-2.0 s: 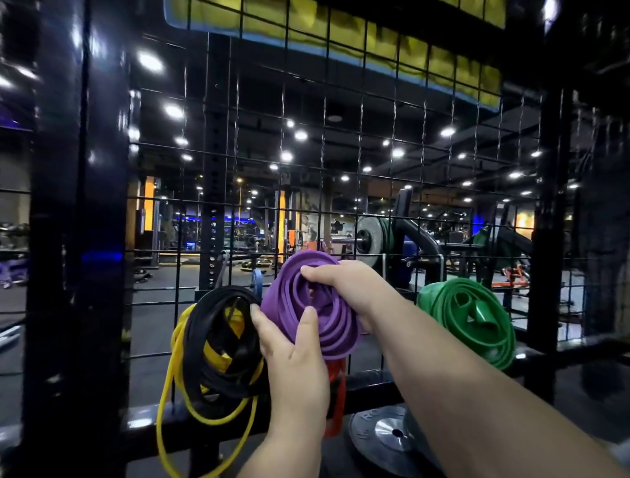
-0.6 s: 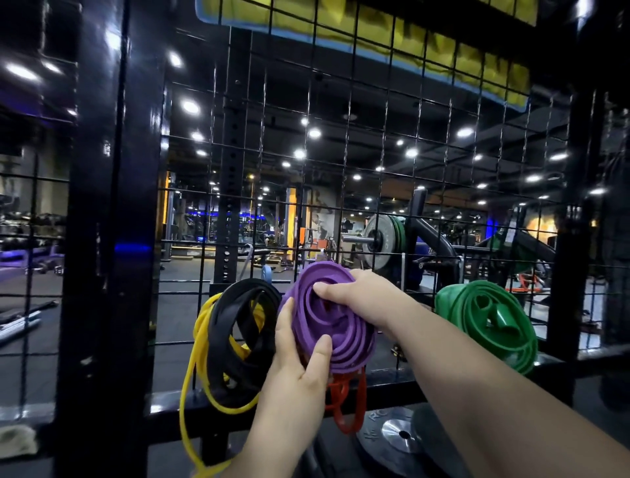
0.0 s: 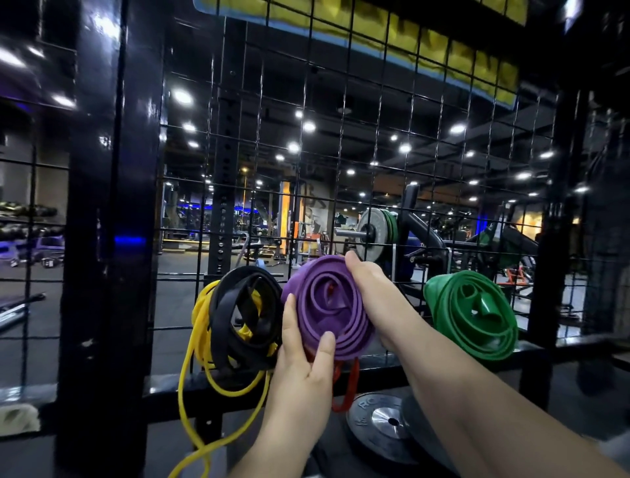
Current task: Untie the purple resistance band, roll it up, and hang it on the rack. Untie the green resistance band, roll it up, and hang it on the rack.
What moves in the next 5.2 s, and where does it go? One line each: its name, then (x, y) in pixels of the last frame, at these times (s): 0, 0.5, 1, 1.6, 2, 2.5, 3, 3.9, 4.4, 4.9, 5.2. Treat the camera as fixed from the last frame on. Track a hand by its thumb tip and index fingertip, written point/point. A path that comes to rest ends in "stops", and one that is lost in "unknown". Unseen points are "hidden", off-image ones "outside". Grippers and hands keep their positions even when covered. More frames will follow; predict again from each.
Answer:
left hand: (330, 328)/(292, 285) (344, 353)/(311, 323) (373, 362)/(360, 374) (465, 434)/(453, 442) outside outside outside outside outside outside outside
right hand: (341, 244)/(328, 276) (362, 272)/(353, 280) (399, 316)/(375, 324) (494, 391)/(477, 407) outside outside outside outside unknown

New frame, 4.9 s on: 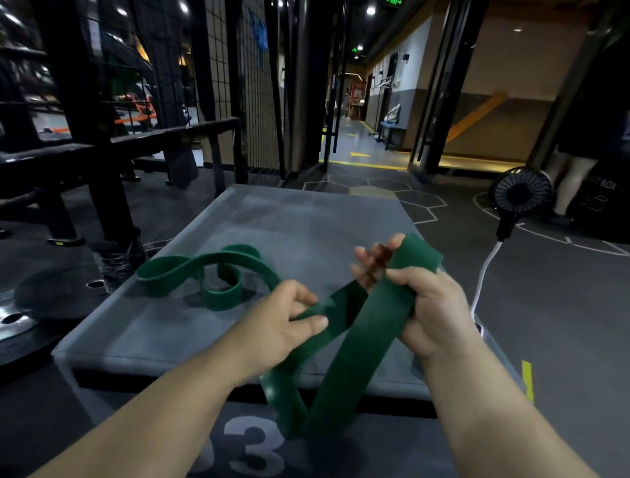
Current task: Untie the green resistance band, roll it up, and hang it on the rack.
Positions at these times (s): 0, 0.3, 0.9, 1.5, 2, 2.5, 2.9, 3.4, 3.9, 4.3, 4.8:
green resistance band: (354, 320) (316, 299) (299, 271) (272, 283) (246, 345) (238, 352) (234, 360) (314, 319) (346, 303) (368, 289) (361, 307)
left hand: (328, 317)/(318, 302) (302, 332)/(310, 299) (301, 317)/(302, 299) (285, 311)/(285, 274) (285, 323)/(274, 334) (297, 338)/(264, 315) (300, 327)/(280, 329) (284, 355)/(280, 301) (272, 343)/(268, 321) (293, 310)/(295, 309) (298, 350)/(309, 339)
right hand: (379, 273)/(385, 247) (321, 293)/(322, 281) (329, 276)/(347, 263) (310, 326)/(310, 321) (303, 377)/(284, 352) (280, 389)/(262, 387) (286, 382)/(276, 396) (365, 249)/(363, 263) (405, 248)/(408, 233) (425, 246)/(427, 227) (427, 257)/(425, 234)

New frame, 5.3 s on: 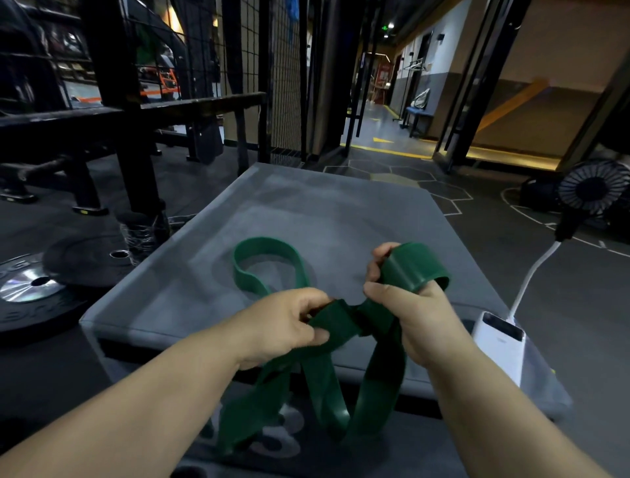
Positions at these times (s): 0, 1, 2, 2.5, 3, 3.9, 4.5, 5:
green resistance band: (374, 320) (345, 325) (379, 315) (358, 335) (380, 342) (434, 307) (441, 285) (445, 291)
left hand: (331, 337)/(347, 313) (324, 323)/(343, 298) (312, 299)/(309, 283) (320, 302)/(307, 257) (316, 350)/(324, 325) (350, 359)/(349, 299) (347, 304)/(319, 292) (283, 302)/(305, 297)
right hand: (367, 290)/(372, 260) (345, 302)/(329, 282) (395, 256)/(373, 295) (342, 379)/(327, 387) (424, 295)/(403, 296) (472, 236)/(460, 225) (512, 228)/(507, 228) (513, 230)/(508, 233)

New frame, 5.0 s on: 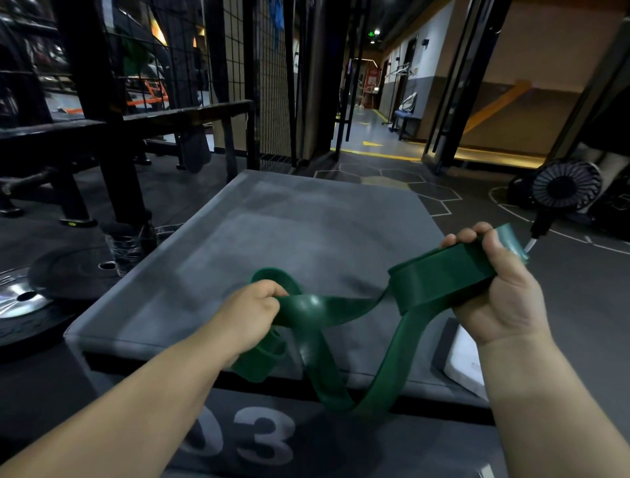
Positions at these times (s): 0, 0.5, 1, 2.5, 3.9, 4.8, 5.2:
green resistance band: (423, 291) (427, 292) (385, 305) (360, 318) (344, 336) (315, 375) (334, 360)
left hand: (269, 307)/(290, 301) (308, 358)/(307, 326) (331, 319)/(338, 333) (320, 339)/(330, 306) (302, 325)/(293, 258) (296, 282)/(299, 294) (323, 290)/(324, 311)
right hand: (484, 229)/(480, 232) (487, 232)/(483, 233) (374, 269)/(383, 260) (337, 331)/(334, 294) (333, 360)/(324, 345) (347, 413)/(301, 393) (367, 339)/(324, 325)

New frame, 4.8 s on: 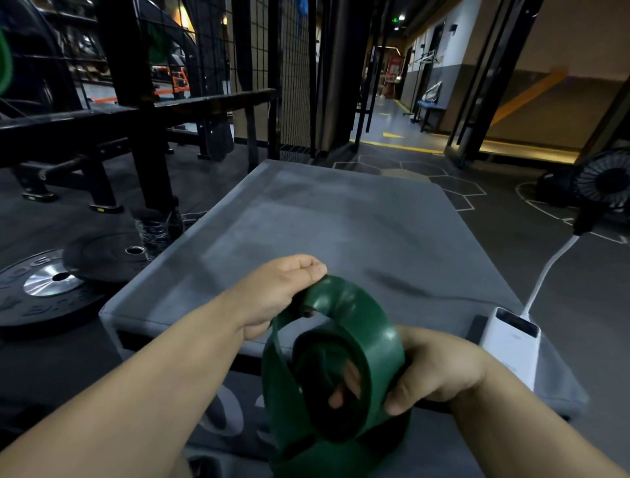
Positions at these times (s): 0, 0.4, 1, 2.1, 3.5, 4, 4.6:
green resistance band: (345, 365) (367, 351) (411, 303) (441, 301) (449, 302) (408, 304) (397, 297)
left hand: (325, 271)/(328, 283) (354, 280)/(353, 302) (359, 280)/(383, 311) (351, 332)/(356, 336) (344, 361)/(348, 353) (363, 294)/(364, 307) (366, 311)/(365, 297)
right hand: (378, 404)/(332, 382) (406, 331)/(360, 315) (450, 232)/(426, 227) (500, 230)/(488, 218) (509, 234)/(501, 225) (410, 269)/(422, 241) (364, 301)/(365, 266)

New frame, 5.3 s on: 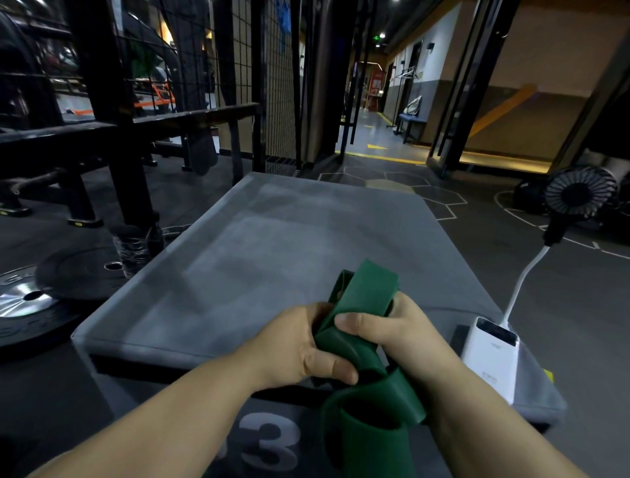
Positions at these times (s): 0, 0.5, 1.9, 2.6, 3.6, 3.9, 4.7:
green resistance band: (366, 345) (362, 344) (312, 295) (308, 273) (297, 283) (297, 285) (284, 291)
left hand: (369, 386)/(361, 327) (371, 352)/(360, 324) (298, 277)/(319, 273) (304, 283)/(305, 266) (293, 270)/(298, 267) (291, 273)/(298, 269) (266, 246)/(269, 252)
right hand: (336, 325)/(338, 318) (373, 274)/(350, 300) (385, 312)/(389, 289) (398, 265)/(408, 262) (367, 295)/(387, 284) (385, 276)/(412, 300) (358, 363)/(359, 301)

